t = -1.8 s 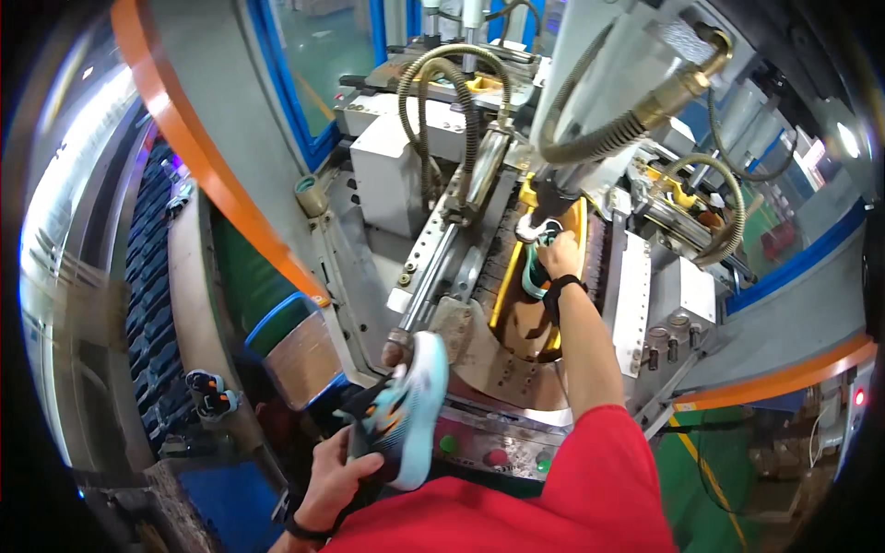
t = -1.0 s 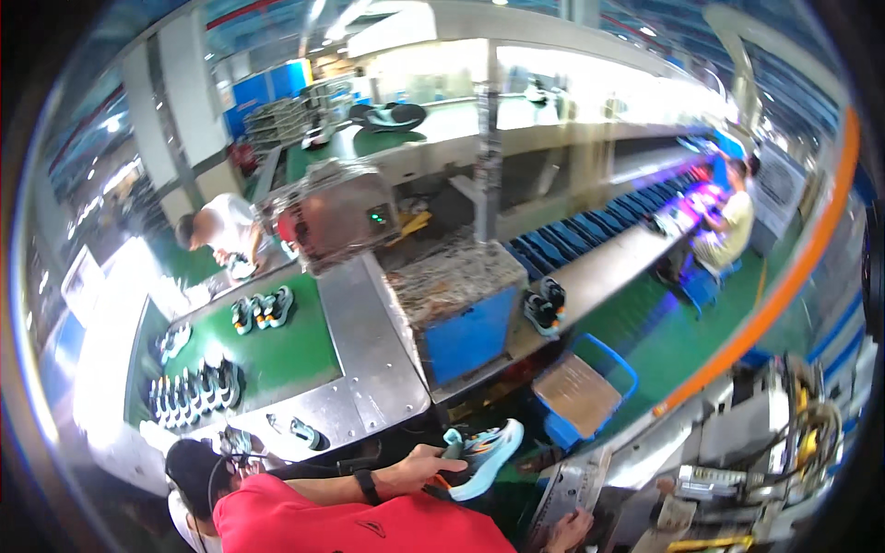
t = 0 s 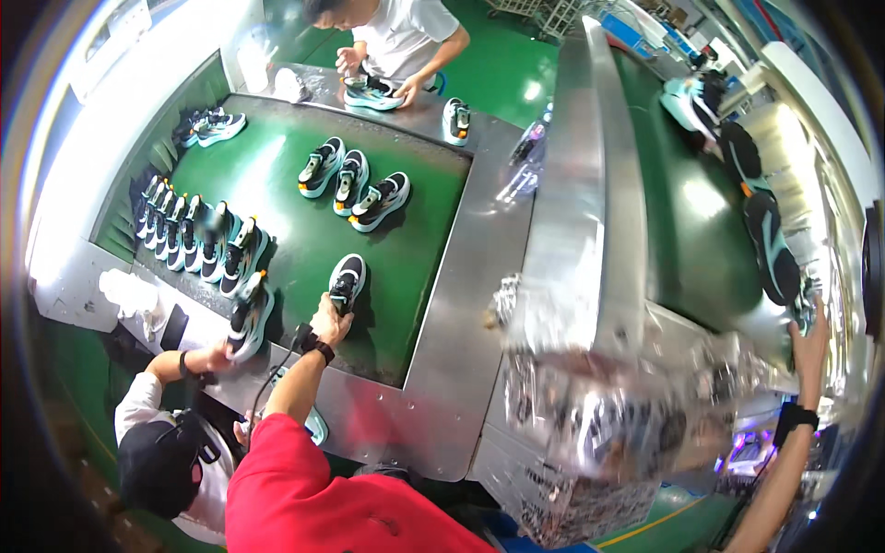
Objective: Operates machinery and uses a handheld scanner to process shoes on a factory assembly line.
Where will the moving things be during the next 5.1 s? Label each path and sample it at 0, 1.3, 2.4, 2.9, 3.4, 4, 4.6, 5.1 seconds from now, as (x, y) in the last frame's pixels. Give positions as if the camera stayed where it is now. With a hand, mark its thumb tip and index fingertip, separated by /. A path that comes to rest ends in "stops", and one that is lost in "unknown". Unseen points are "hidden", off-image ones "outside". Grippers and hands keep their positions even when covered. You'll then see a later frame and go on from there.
black and mint sneaker: hidden hidden outside outside outside outside (353, 328) (347, 289)
black and mint sneaker: (772, 246) outside hidden hidden outside hidden hidden hidden
left hand: (350, 315)/(330, 294) outside outside outside outside outside (359, 336)/(349, 321) (355, 319)/(333, 304)
right hand: (800, 329)/(818, 294) outside unknown

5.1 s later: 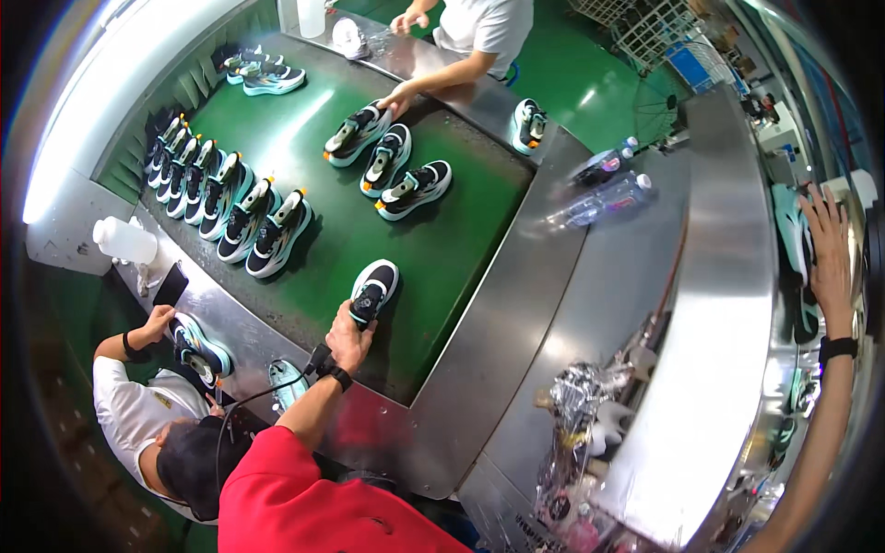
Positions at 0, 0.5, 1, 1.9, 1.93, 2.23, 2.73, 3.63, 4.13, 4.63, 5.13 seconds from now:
black and mint sneaker: (792, 232) (808, 311) hidden outside outside outside outside outside hidden hidden hidden
black and mint sneaker: (801, 307) (801, 307) (801, 307) (801, 307) (801, 307) (801, 307) (801, 307) (801, 307) (801, 307) (801, 307) (798, 239)
black and mint sneaker: hidden hidden hidden outside outside outside outside outside (405, 498) (420, 262) (433, 206)
left hand: (372, 324)/(351, 302) (361, 316)/(344, 288) outside outside outside outside outside outside (406, 487)/(398, 481) (423, 266)/(411, 256) (443, 339)/(431, 312)
right hand: (825, 252)/(809, 200) (805, 334)/(820, 306) unknown

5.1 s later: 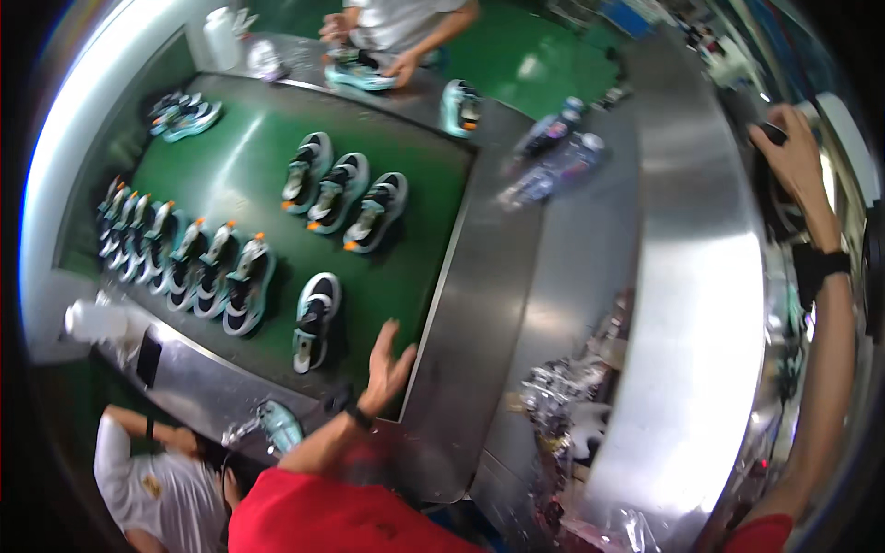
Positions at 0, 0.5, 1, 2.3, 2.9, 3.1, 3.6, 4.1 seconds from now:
black and mint sneaker: (777, 180) (767, 192) (818, 444) outside outside outside outside outside
left hand: (412, 350)/(393, 324) (419, 447)/(420, 440) (553, 544)/(557, 535) outside outside outside outside outside
right hand: (757, 131)/(769, 116) (775, 231)/(795, 204) unknown

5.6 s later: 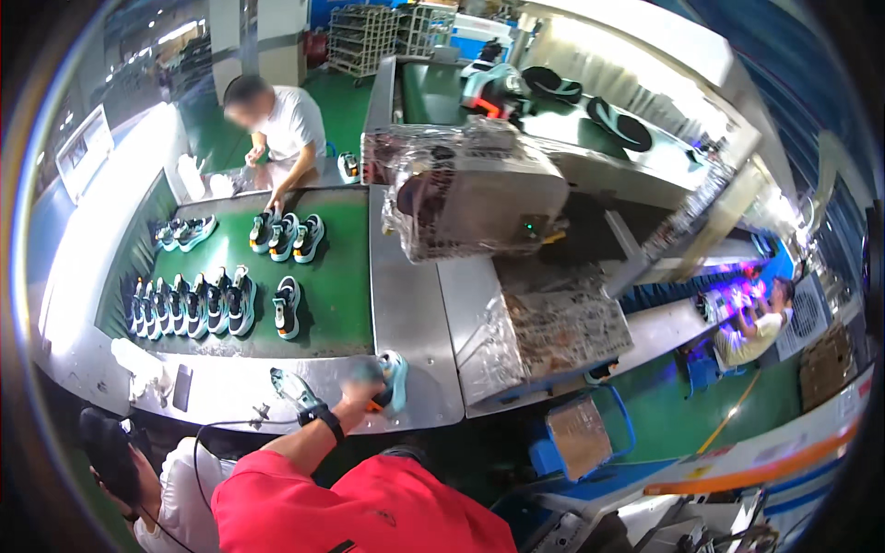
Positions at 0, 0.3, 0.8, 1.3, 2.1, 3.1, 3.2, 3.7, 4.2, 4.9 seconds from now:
black and mint sneaker: (383, 383) (347, 292) (331, 231) hidden hidden hidden hidden hidden hidden hidden
black and mint sneaker: (618, 124) (618, 124) (567, 103) (587, 92) outside hidden outside outside stops
black and mint sneaker: hidden hidden hidden hidden outside outside outside (640, 543) outside outside
left hand: (382, 386)/(373, 389) (350, 296)/(346, 303) (351, 258)/(330, 247) (458, 360)/(467, 363) outside outside outside (611, 520)/(609, 516) (604, 552)/(599, 552) (568, 547)/(568, 544)
right hand: (760, 536)/(767, 537) (697, 193)/(704, 192) (496, 72)/(505, 81) (536, 53)/outside outside unknown

